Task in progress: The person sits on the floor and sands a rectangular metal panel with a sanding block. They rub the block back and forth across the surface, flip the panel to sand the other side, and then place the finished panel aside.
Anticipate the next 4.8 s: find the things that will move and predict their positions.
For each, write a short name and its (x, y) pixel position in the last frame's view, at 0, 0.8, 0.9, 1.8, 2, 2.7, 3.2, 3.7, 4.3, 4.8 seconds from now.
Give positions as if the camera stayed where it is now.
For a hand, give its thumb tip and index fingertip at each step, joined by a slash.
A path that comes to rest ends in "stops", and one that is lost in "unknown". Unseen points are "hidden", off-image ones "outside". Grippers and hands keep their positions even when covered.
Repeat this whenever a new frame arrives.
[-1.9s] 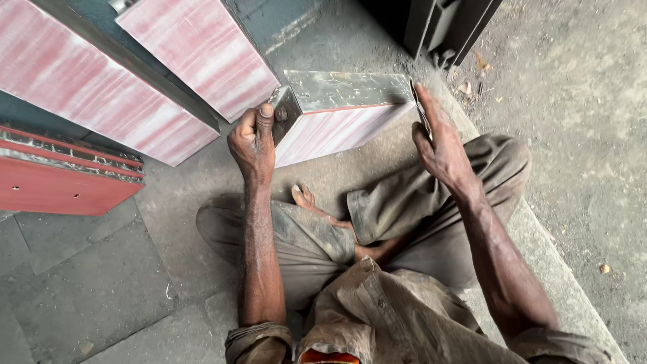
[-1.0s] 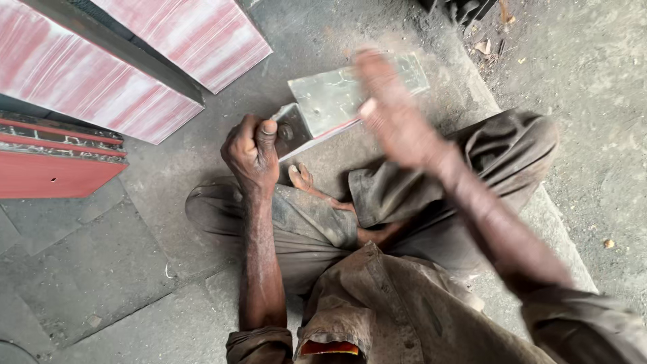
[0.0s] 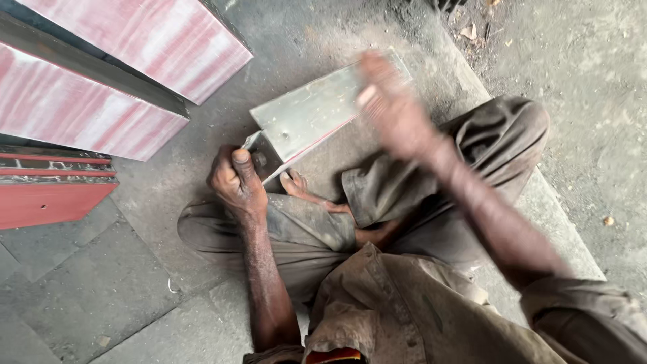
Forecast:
small pink-streaked metal panel: (323, 114) (313, 120) (316, 122) (325, 104) (323, 107) (291, 121) (301, 116) (336, 105) (319, 132) (316, 131)
sanding block: (378, 85) (385, 90) (399, 85) (282, 169) (336, 148) (366, 68) (363, 73) (291, 153) (392, 83) (395, 86)
left hand: (244, 150)/(247, 156) (238, 159)/(244, 167) (234, 162)/(241, 167) (235, 154)/(244, 163) (237, 158)/(246, 164) (211, 155)/(233, 159) (223, 150)/(243, 162) (259, 162)/(263, 170) (244, 185)/(249, 185) (243, 186)/(246, 186)
right hand: (383, 73)/(354, 74) (343, 134)/(332, 90) (362, 97)/(359, 55) (308, 201)/(283, 158) (326, 160)/(320, 123) (347, 86)/(358, 46) (335, 105)/(340, 58) (320, 189)/(295, 136) (357, 107)/(363, 70) (361, 104)/(365, 73)

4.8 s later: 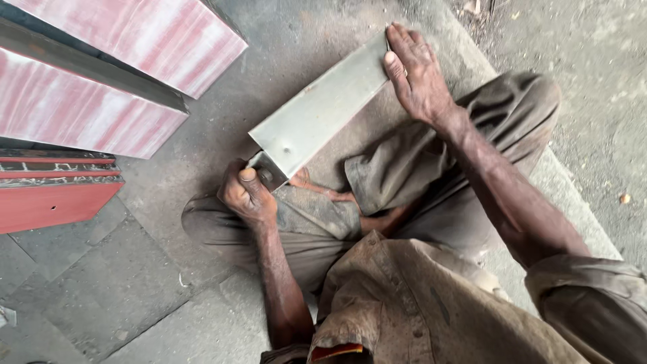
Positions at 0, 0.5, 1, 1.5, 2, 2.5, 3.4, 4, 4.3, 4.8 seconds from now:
small pink-streaked metal panel: (321, 109) (324, 100) (315, 99) (329, 91) (338, 80) (331, 87) (289, 94) (304, 84) (288, 101) (311, 82)
sanding block: (404, 55) (376, 104) (406, 82) (348, 76) (301, 150) (367, 94) (320, 33) (239, 107) (319, 32) (283, 67)
left hand: (248, 171)/(252, 172) (244, 160)/(251, 160) (236, 155)/(245, 158) (267, 143)/(264, 150) (264, 139)/(262, 151) (264, 141)/(264, 151) (209, 129)/(242, 140) (222, 145)/(227, 122) (208, 134)/(236, 136) (222, 129)/(251, 148)
right hand: (369, 76)/(371, 43) (370, 113)/(365, 65) (383, 88)/(387, 48) (339, 112)/(328, 57) (337, 174)/(305, 115) (372, 97)/(352, 72) (309, 73)/(313, 29) (271, 138)/(263, 84) (312, 66)/(311, 14) (297, 120)/(303, 67)

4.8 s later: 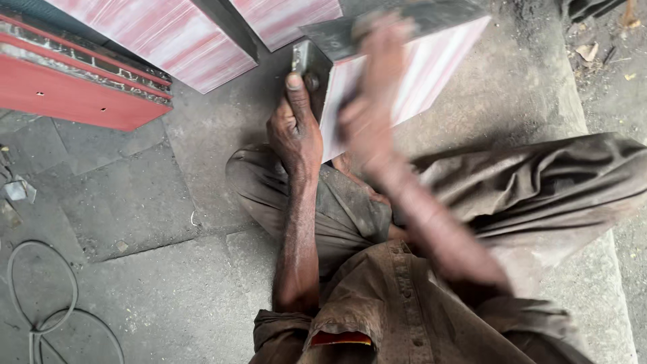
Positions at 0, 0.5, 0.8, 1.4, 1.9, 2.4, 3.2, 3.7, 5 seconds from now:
small pink-streaked metal panel: (394, 71) (394, 74) (394, 86) (447, 97) (400, 113) (408, 95) (389, 78) (383, 82) (382, 76)
sanding block: (376, 45) (328, 81) (481, 64) (395, 115) (500, 84) (395, 120) (314, 83) (328, 90) (316, 82)
left hand: (293, 86)/(308, 115) (297, 96)/(314, 106) (308, 103)/(317, 117) (339, 137)/(331, 137) (314, 150)/(310, 153) (310, 135)/(311, 143) (288, 93)/(302, 97) (278, 101)/(298, 92) (281, 99)/(303, 110)
right hand: (368, 103)/(395, 52) (338, 142)/(348, 75) (444, 96)/(451, 45) (423, 166)/(411, 99) (482, 92)/(493, 57) (393, 157)/(386, 101) (325, 141)/(335, 89) (349, 114)/(359, 64) (334, 123)/(349, 61)

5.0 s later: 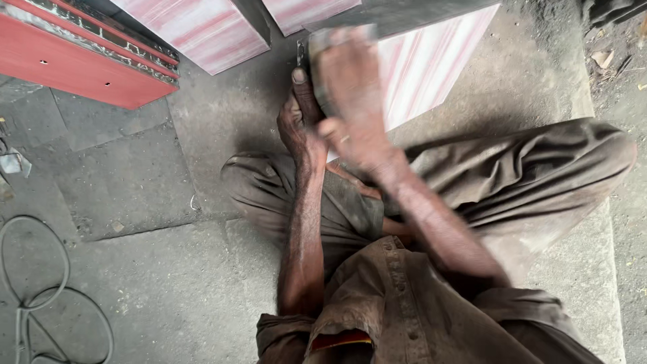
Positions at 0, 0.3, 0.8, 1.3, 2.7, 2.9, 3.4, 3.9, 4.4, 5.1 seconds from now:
small pink-streaked metal panel: (404, 63) (381, 68) (396, 65) (391, 64) (405, 75) (402, 83) (402, 94) (396, 100) (394, 101) (391, 98)
sanding block: (339, 63) (392, 32) (328, 66) (308, 74) (504, 82) (477, 85) (463, 67) (446, 26) (452, 28) (461, 62)
left hand: (301, 79)/(318, 94) (301, 82)/(324, 102) (293, 85)/(316, 109) (298, 93)/(306, 80) (317, 95)/(327, 101) (316, 103)/(324, 108) (316, 113)/(317, 119) (314, 110)/(317, 115) (312, 109)/(316, 114) (307, 117)/(308, 122)
right hand: (353, 108)/(374, 43) (376, 94)/(397, 31) (335, 120)/(349, 61) (329, 116)/(335, 55) (484, 84)/(520, 51) (456, 76)/(497, 51) (435, 63)/(483, 43) (422, 37)/(478, 11) (426, 41)/(473, 19) (435, 60)/(481, 42)

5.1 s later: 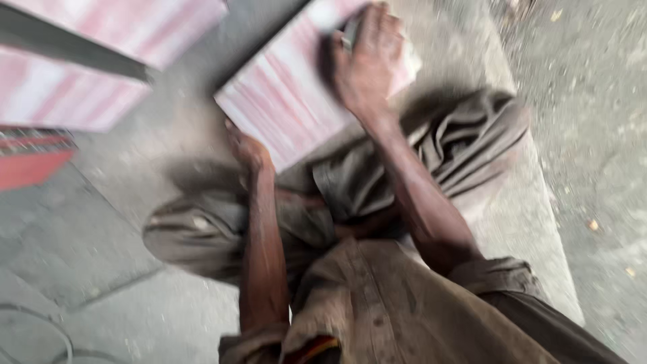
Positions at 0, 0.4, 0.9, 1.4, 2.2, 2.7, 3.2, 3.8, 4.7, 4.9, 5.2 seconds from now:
sanding block: (364, 32) (364, 48) (328, 0) (335, 16) (344, 34) (383, 91) (433, 70) (369, 26) (364, 42) (366, 51) (369, 60)
left hand: (228, 131)/(234, 129) (223, 125)/(230, 126) (216, 116)/(226, 111) (219, 121)/(224, 120) (215, 122)/(223, 113) (221, 116)/(222, 113) (218, 114)/(223, 112) (222, 110)/(230, 108) (219, 108)/(227, 105) (221, 117)/(231, 112) (211, 107)/(221, 102)
right hand: (335, 38)/(379, 3) (333, 51)/(378, 19) (311, 23)/outside (306, 30)/outside (317, 53)/(357, 10) (354, 93)/(390, 58) (405, 102)/(421, 48) (352, 48)/outside (336, 47)/(372, 7) (339, 54)/(367, 23) (346, 67)/(376, 34)

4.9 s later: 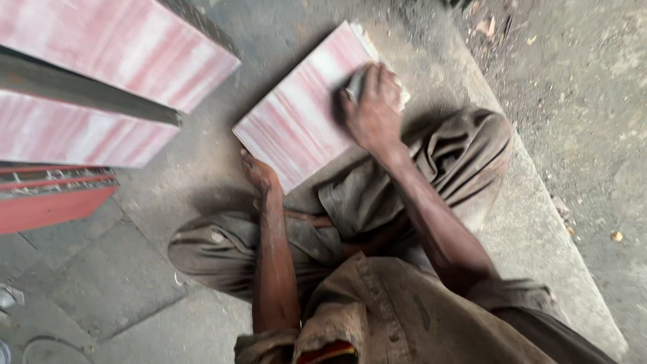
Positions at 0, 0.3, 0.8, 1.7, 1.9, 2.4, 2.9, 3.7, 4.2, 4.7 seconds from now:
small pink-streaked metal panel: (315, 109) (311, 108) (301, 108) (310, 107) (308, 108) (308, 105) (315, 103) stops
sanding block: (364, 86) (366, 93) (392, 107) (394, 91) (362, 43) (438, 62) (384, 33) (420, 91) (405, 62) (413, 74)
left hand: (242, 152)/(250, 148) (232, 144)/(241, 140) (223, 142)/(230, 141) (229, 144)/(234, 144) (227, 142)/(232, 142) (227, 138)/(231, 138) (230, 138)/(236, 139) (233, 138)/(238, 139) stops
right hand: (339, 90)/(363, 63) (347, 100)/(372, 71) (390, 111)/(395, 101) (385, 85)/(385, 85) (354, 42)/(355, 37) (427, 80)/(414, 52) (379, 60)/(352, 34) (430, 108)/(399, 101) (411, 84)/(381, 66) (423, 96)/(389, 80)

